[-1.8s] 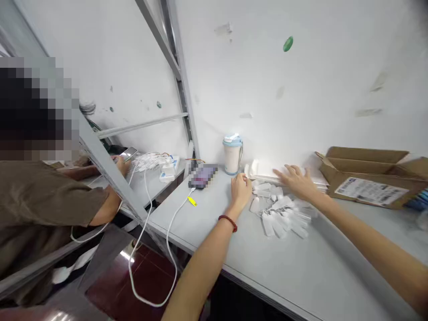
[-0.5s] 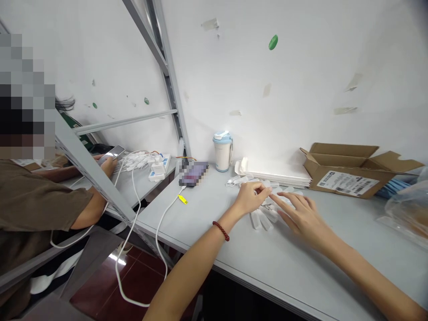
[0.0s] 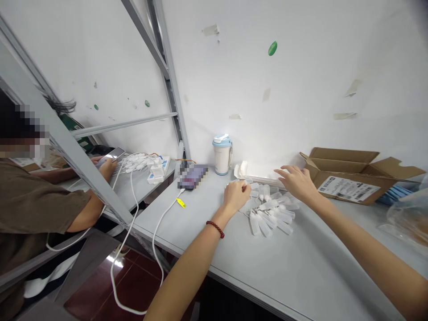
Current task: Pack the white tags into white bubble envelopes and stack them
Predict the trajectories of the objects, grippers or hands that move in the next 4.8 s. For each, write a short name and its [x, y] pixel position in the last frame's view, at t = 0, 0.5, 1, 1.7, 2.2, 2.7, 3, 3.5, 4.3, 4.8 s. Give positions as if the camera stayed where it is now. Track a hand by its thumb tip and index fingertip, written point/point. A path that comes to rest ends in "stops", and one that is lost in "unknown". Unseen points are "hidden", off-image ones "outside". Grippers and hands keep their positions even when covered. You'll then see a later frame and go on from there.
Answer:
white bubble envelope: [271, 172] [269, 172] [270, 180] [300, 202] [307, 216] [312, 211] [315, 211] stops
left hand: [248, 185]/[246, 195] [247, 184]/[246, 194] [231, 168]/[244, 183] [254, 186]/[254, 184] [268, 203]/[267, 198] [248, 187]/[250, 188] [241, 191]/[242, 183] [244, 190]/[245, 187] [249, 185]/[248, 183] [251, 182]/[251, 180]
right hand: [282, 175]/[275, 172] [276, 177]/[276, 182] [292, 194]/[284, 194] [283, 211]/[276, 194] [282, 222]/[278, 191] [288, 208]/[285, 191] stops

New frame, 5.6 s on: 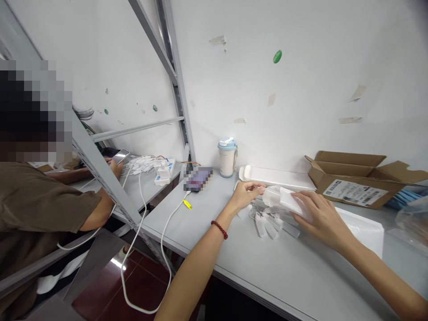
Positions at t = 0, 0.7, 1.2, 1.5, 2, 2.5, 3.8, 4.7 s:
white bubble envelope: [322, 216] [321, 217] [320, 215] [318, 216] [307, 211] [320, 200] [309, 208] [322, 211]
small white tag: hidden hidden hidden hidden hidden hidden [248, 192] [251, 183]
left hand: [265, 189]/[266, 188] [273, 197]/[272, 194] [270, 196]/[269, 193] [275, 199]/[277, 199] [276, 199]/[270, 200] [242, 184]/[245, 187] [249, 193]/[247, 190] [253, 185]/[250, 183]
right hand: [294, 212]/[290, 195] [292, 213]/[289, 198] [292, 214]/[288, 198] [292, 213]/[289, 198] [292, 215]/[287, 198] [306, 204]/[306, 187] [308, 215]/[296, 195] [315, 214]/[306, 193]

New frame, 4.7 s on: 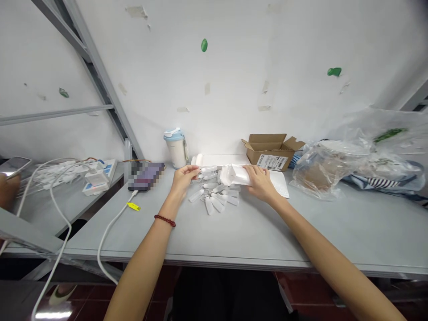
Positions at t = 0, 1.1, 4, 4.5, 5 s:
white bubble envelope: [253, 180] [248, 184] [253, 187] [253, 187] [248, 190]
small white tag: [199, 169] [213, 180] hidden hidden hidden
left hand: [201, 170]/[199, 169] [220, 182]/[216, 176] unknown
right hand: [249, 184]/[242, 169] [240, 187]/[233, 173] unknown

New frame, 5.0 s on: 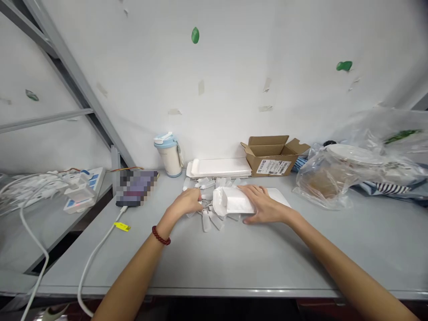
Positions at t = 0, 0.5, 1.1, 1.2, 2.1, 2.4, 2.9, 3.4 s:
white bubble envelope: [249, 201] [283, 212] [262, 193] [258, 194] [255, 201] stops
small white tag: [203, 202] [199, 180] [213, 193] [216, 192] hidden hidden hidden hidden
left hand: [199, 206]/[200, 202] [204, 181]/[200, 179] [220, 193]/[216, 190] [221, 193]/[218, 190] [225, 204]/[229, 205] [222, 204]/[224, 201] outside outside
right hand: [245, 219]/[236, 187] [261, 206]/[277, 177] [259, 199]/[250, 180] [255, 203]/[246, 183] [248, 208]/[238, 190] stops

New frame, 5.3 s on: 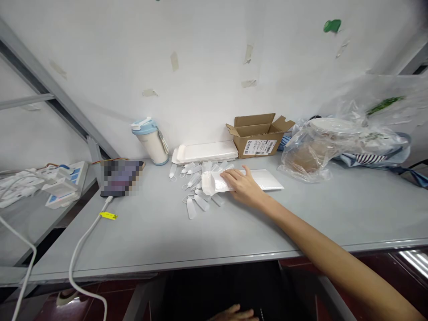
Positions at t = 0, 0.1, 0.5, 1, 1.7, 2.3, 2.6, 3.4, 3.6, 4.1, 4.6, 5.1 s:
white bubble envelope: [242, 181] [242, 181] [237, 183] [233, 185] [249, 177] [264, 167] [262, 171] [258, 165] stops
right hand: [236, 184]/[221, 178] [236, 185]/[221, 177] [235, 184]/[221, 174] [229, 184]/[220, 178] [231, 172]/[233, 162] [250, 174]/[244, 154] [240, 181]/[237, 161] [244, 175]/[240, 161] [250, 175]/[248, 157] [274, 158]/[275, 156] [279, 157]/[281, 158] [248, 177]/[242, 164]

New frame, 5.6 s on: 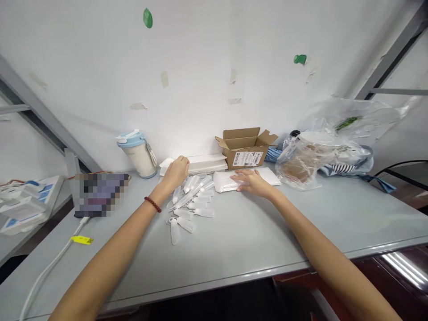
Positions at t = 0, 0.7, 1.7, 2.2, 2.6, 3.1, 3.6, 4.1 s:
white bubble envelope: [245, 180] [259, 176] stops
white bubble envelope: [197, 162] [210, 173] [235, 194] [234, 187] [240, 183] [239, 185] [236, 187] [231, 192]
small white tag: hidden hidden hidden [204, 212] [203, 213] [182, 187] [187, 187] [195, 191]
left hand: [187, 165]/[189, 167] [207, 194]/[213, 192] [210, 191]/[208, 191] [196, 185]/[193, 196] [193, 215]/[195, 214] [189, 181]/[188, 187] [192, 182]/[192, 186] [197, 191]/[203, 189]
right hand: [237, 187]/[231, 178] [234, 186]/[222, 177] [222, 209]/[213, 179] [226, 194]/[219, 177] [230, 187]/[224, 174] [228, 189]/[222, 176] [226, 192]/[220, 180] [223, 195]/[216, 183]

